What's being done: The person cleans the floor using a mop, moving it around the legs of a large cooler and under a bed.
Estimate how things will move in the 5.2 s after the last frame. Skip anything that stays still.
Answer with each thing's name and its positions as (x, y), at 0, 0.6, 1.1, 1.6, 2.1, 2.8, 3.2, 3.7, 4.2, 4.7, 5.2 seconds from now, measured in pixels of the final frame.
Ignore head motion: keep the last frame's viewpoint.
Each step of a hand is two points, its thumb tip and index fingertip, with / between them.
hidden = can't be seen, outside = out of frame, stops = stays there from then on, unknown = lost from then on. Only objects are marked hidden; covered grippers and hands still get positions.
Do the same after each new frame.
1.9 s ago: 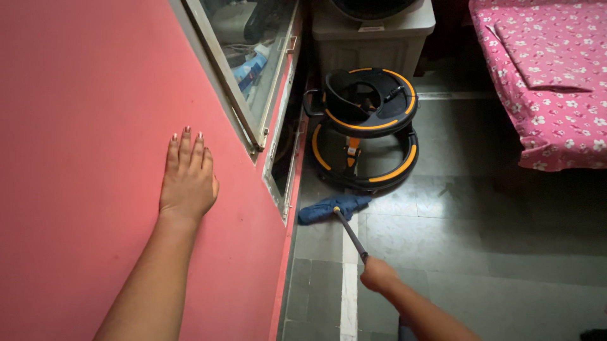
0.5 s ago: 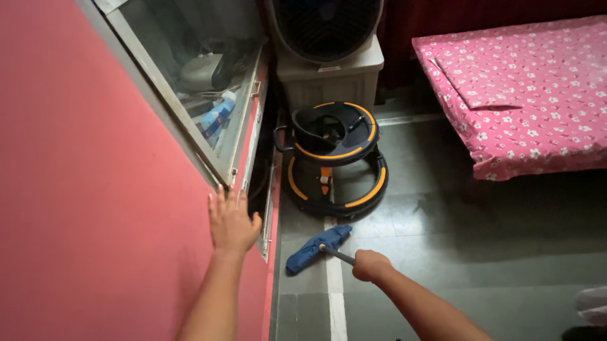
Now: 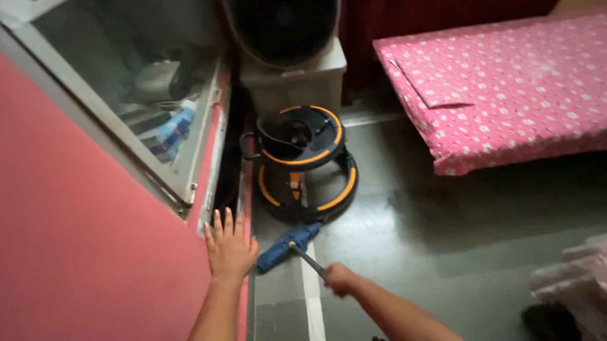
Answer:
mop with blue cloth head: (292, 246) (298, 249) (313, 275) (299, 257) (308, 250) (315, 246) (295, 241) (283, 211) (281, 186) (268, 170) (258, 145)
black and orange baby walker: (303, 159) (303, 159) (303, 159) (303, 159) (303, 159) (303, 159) (303, 159) (303, 159) (303, 159) (297, 148) (300, 150)
left hand: (254, 239)/(239, 213) (283, 258)/(268, 228) (321, 290)/(311, 257) (330, 289)/(327, 256) (347, 288)/(346, 262) (343, 275)/(321, 246) (291, 214)/(280, 197) (274, 162)/(270, 153) (257, 132)/(257, 137) (244, 116)/(242, 120) (241, 113)/(238, 109)
right hand: (326, 279)/(326, 282) (323, 266)/(325, 266) (320, 281)/(319, 284) (305, 264)/(304, 270) (317, 267)/(311, 272) (304, 261)/(305, 269) (282, 215)/(280, 222) (273, 167)/(269, 176) (292, 163)/(291, 159) (284, 142)/(287, 144) (286, 145)/(288, 141)

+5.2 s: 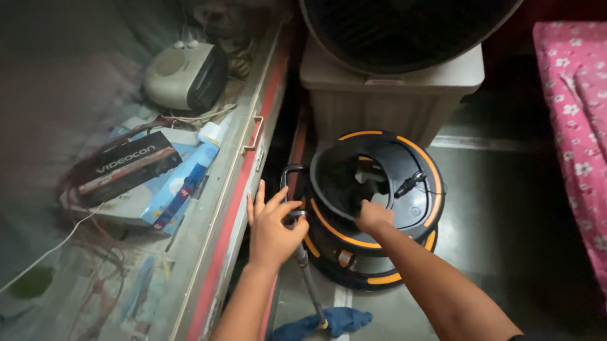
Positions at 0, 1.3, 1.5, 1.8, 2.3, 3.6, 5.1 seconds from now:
mop with blue cloth head: (322, 319) (306, 322) (316, 328) outside outside outside outside
black and orange baby walker: (374, 203) (388, 208) (403, 210) (423, 227) (465, 272) outside outside
left hand: (302, 217)/(298, 204) (280, 270)/(279, 281) (291, 281)/(289, 292) (312, 303)/(307, 312) (319, 330)/(319, 338) outside outside
right hand: (360, 221)/(363, 210) (366, 246)/(357, 233) (390, 263)/(381, 241) (424, 295)/(422, 268) outside/(498, 340) outside outside

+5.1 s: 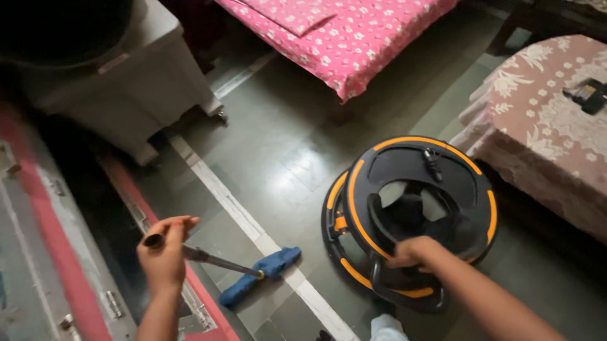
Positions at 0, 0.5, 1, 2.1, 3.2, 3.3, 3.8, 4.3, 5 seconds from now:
mop with blue cloth head: (258, 274) (225, 266) (226, 234) (110, 74) (110, 76) (115, 81) (140, 95) (139, 96) (147, 100)
black and orange baby walker: (413, 220) (401, 209) (401, 209) hidden hidden hidden hidden hidden hidden
left hand: (177, 221)/(187, 218) (194, 224)/(202, 222) (180, 165)/(185, 164) (93, 53)/(92, 52) (95, 56)/(97, 54) (101, 61)/(102, 58) (144, 102)/(143, 93) (134, 98)/(115, 81) (162, 121)/(162, 115)
right hand: (390, 265)/(402, 261) (224, 254)/(222, 264) (197, 193)/(185, 211) (127, 77)/(123, 87) (117, 85)/(112, 87) (126, 91)/(121, 93) (161, 112)/(157, 119) (151, 106)/(144, 107) (161, 115)/(161, 116)

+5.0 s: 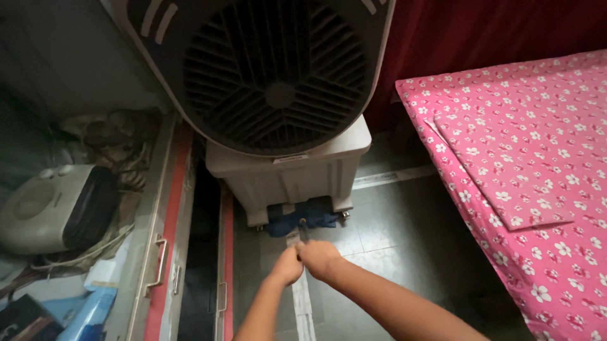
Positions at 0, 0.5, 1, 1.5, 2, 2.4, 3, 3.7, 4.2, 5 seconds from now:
mop with blue cloth head: (303, 224) (299, 214) (300, 212) (313, 219) (301, 208) (308, 222) (308, 224) (310, 216) (305, 222) (308, 204)
left hand: (303, 256)/(307, 244) (300, 258)/(298, 234) (291, 270)/(284, 236) (309, 245)/(301, 206) (280, 231)/(266, 190) (271, 232)/(255, 191) (259, 242)/(235, 199) (266, 241)/(241, 199) (270, 242)/(242, 196) (253, 253)/(225, 208)
right hand: (310, 259)/(308, 257) (332, 260)/(330, 256) (334, 252)/(332, 247) (321, 248)/(324, 244) (335, 237)/(334, 233) (333, 253)/(334, 252) (325, 246)/(325, 243) (339, 253)/(338, 250) (335, 255)/(335, 252) (336, 237)/(335, 234)

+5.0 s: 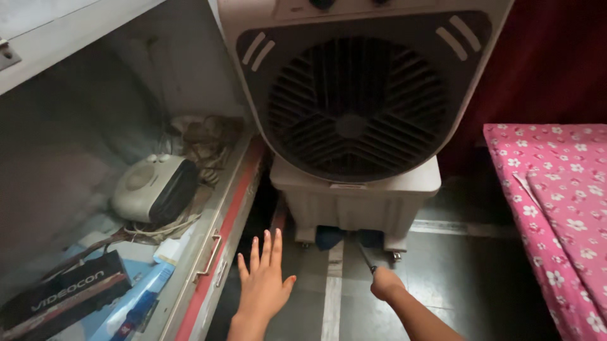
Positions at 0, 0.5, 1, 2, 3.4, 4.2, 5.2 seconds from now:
mop with blue cloth head: (357, 241) (349, 258) (348, 244) (343, 259) (353, 255) (346, 240) (343, 264)
left hand: (293, 278)/(276, 229) (321, 259)/(309, 212) (308, 254)/(293, 206) (312, 257)/(298, 210) (318, 268)/(305, 222) (315, 265)/(303, 219) (316, 279)/(305, 230)
right hand: (379, 283)/(379, 279) (374, 307)/(375, 303) (377, 295)/(378, 290) (372, 314)/(372, 311) (379, 326)/(380, 321) (387, 302)/(385, 297) (380, 314)/(380, 313)

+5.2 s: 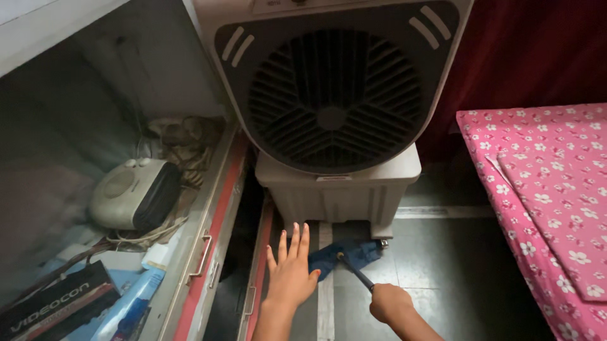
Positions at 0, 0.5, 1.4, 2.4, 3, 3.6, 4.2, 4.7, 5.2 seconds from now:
mop with blue cloth head: (341, 257) (339, 237) (346, 250) (345, 227) (343, 231) (328, 280) (312, 292) (313, 260) (308, 274)
left hand: (318, 273)/(304, 226) (309, 273)/(295, 226) (304, 279)/(293, 231) (278, 301)/(261, 253) (272, 320)/(248, 269) outside/(237, 300) outside/(224, 321) outside/(218, 302) outside/(229, 300)
right hand: (381, 303)/(380, 302) (387, 281)/(385, 280) (388, 316)/(387, 307) (371, 259)/(370, 256) (372, 294)/(373, 287) outside/(364, 340) outside (328, 317)/(329, 312) outside

